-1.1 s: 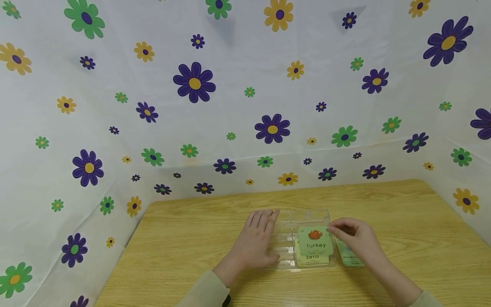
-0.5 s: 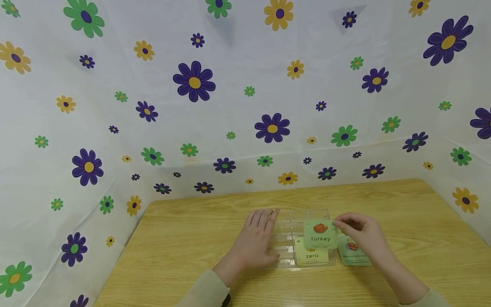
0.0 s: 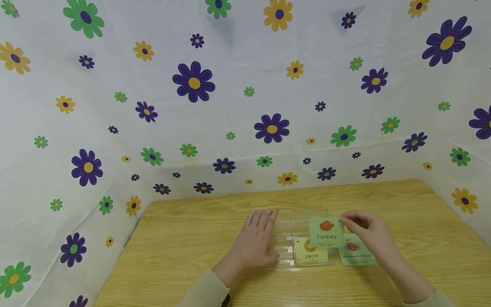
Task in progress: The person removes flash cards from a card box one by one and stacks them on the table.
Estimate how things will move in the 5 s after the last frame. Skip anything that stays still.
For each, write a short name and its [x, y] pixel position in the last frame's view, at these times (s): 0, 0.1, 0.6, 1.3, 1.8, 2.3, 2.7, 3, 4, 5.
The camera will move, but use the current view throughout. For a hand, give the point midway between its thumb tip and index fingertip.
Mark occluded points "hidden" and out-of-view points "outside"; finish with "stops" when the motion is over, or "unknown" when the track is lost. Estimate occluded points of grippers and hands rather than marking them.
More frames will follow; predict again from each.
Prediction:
green turkey flash card: [327, 232] [328, 231] [334, 229] [344, 230] [348, 231] [352, 234] [354, 238] [355, 239] [355, 247] [354, 250]
right hand: [326, 215] [328, 214] [334, 213] [344, 213] [347, 215] [351, 216] [352, 218] [352, 220] [349, 226] [348, 225]

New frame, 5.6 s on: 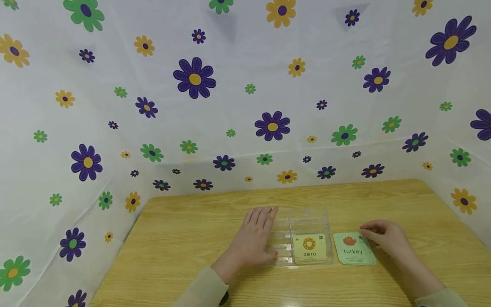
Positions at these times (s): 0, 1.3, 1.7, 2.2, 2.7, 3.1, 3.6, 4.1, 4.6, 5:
right hand: [347, 224] [335, 222] [332, 222] [327, 223] [322, 225] [319, 226] [315, 230] stops

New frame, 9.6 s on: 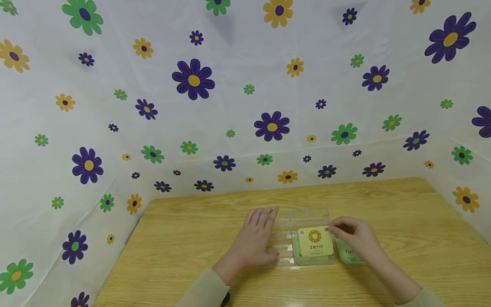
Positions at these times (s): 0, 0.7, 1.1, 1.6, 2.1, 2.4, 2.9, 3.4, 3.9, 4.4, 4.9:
yellow zero flash card: [315, 241] [317, 240] [319, 238] [323, 236] [327, 235] [331, 234] [336, 234] [342, 235] [348, 235] [351, 236] [353, 239]
right hand: [315, 224] [316, 222] [318, 219] [322, 217] [327, 216] [330, 216] [335, 216] [340, 216] [345, 216] [348, 218] [349, 220]

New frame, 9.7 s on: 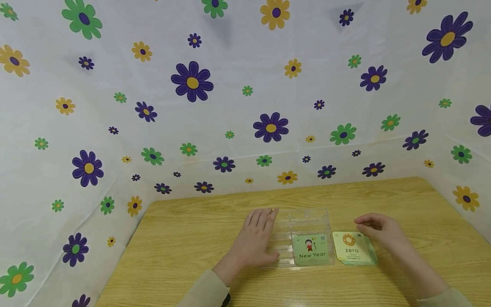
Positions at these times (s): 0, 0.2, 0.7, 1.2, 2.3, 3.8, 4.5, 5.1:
right hand: [340, 220] [337, 221] [330, 223] [323, 226] [309, 227] [309, 232] stops

